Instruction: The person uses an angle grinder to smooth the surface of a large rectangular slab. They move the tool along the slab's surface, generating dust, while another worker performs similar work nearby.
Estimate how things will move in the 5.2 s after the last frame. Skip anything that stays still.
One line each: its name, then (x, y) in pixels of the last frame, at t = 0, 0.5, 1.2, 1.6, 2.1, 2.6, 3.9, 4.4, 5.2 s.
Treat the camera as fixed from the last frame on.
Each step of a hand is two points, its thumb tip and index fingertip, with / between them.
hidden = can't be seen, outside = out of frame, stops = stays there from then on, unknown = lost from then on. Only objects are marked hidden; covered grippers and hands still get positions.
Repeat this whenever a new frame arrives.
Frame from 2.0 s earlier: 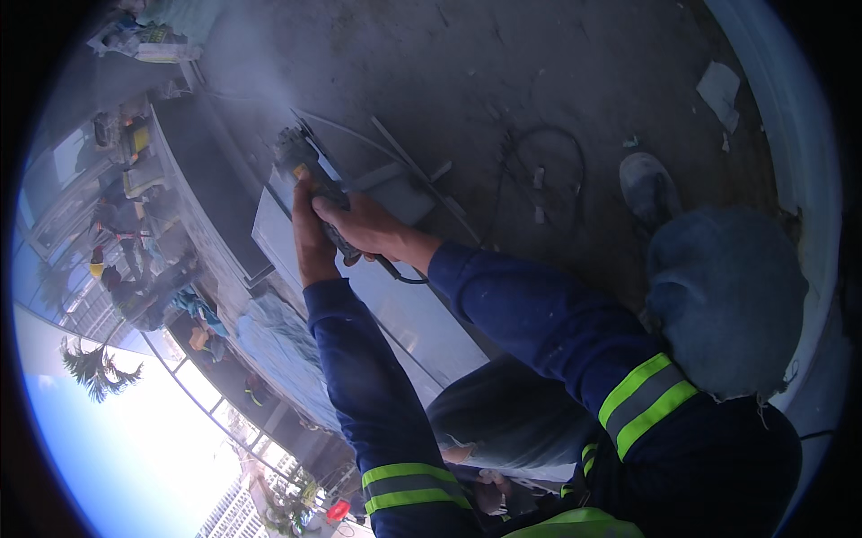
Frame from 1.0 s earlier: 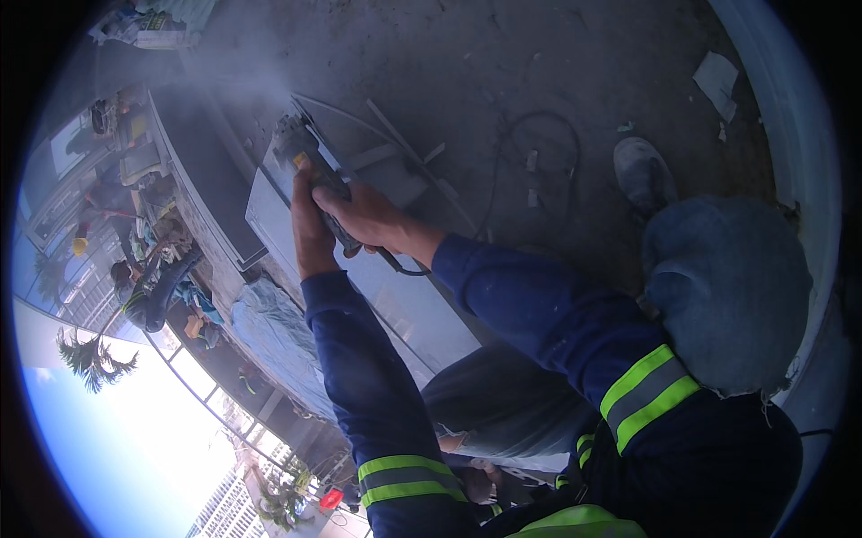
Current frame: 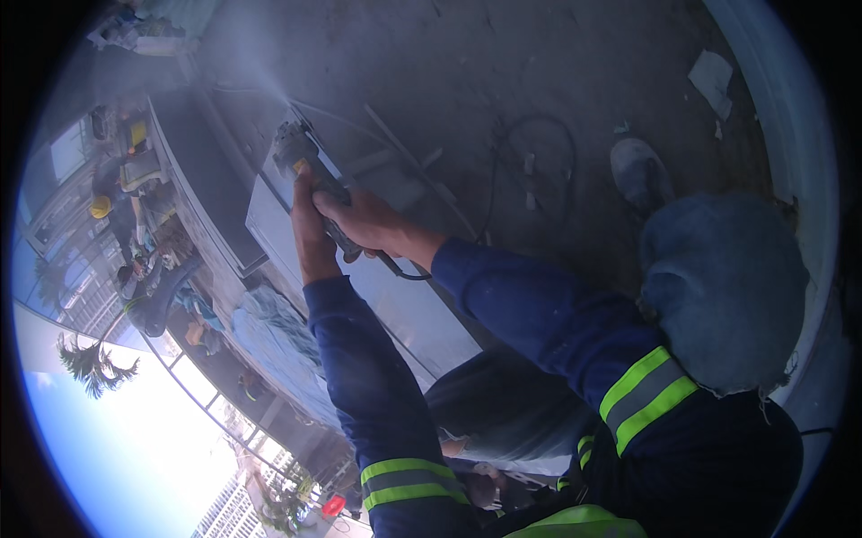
grey corded angle grinder: (318, 182) (314, 171) (322, 185) (319, 186) (316, 180) (317, 185) (320, 187) (319, 186) (322, 199)
left hand: (300, 168)/(324, 169) (298, 159)/(319, 162) (302, 172)/(324, 174) (299, 171)/(321, 171) (300, 166)/(317, 165) (299, 172)/(316, 170) (304, 175)/(325, 180) (303, 173)/(324, 177) (306, 187)/(324, 191)
right hand: (317, 194)/(331, 223) (309, 181)/(323, 212) (320, 203)/(335, 232) (319, 202)/(332, 226) (319, 196)/(330, 222) (319, 201)/(333, 234) (321, 201)/(333, 229) (319, 202)/(330, 225) (322, 215)/(338, 243)

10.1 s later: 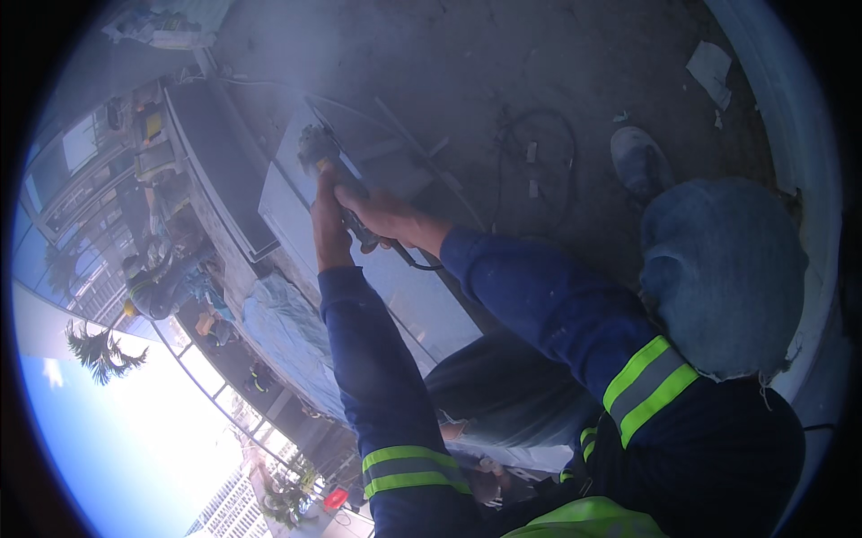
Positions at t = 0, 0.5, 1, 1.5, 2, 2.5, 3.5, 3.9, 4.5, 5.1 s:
left hand: (323, 166)/(342, 170) (325, 169)/(342, 175) (329, 175)/(347, 181) (329, 178)/(347, 185) (328, 171)/(348, 179) (327, 172)/(347, 178) (330, 179)/(351, 186) stops
right hand: (337, 189)/(350, 217) (341, 192)/(352, 221) (344, 199)/(353, 223) (344, 201)/(358, 227) (343, 197)/(355, 225) (342, 197)/(353, 223) (346, 204)/(358, 222) stops

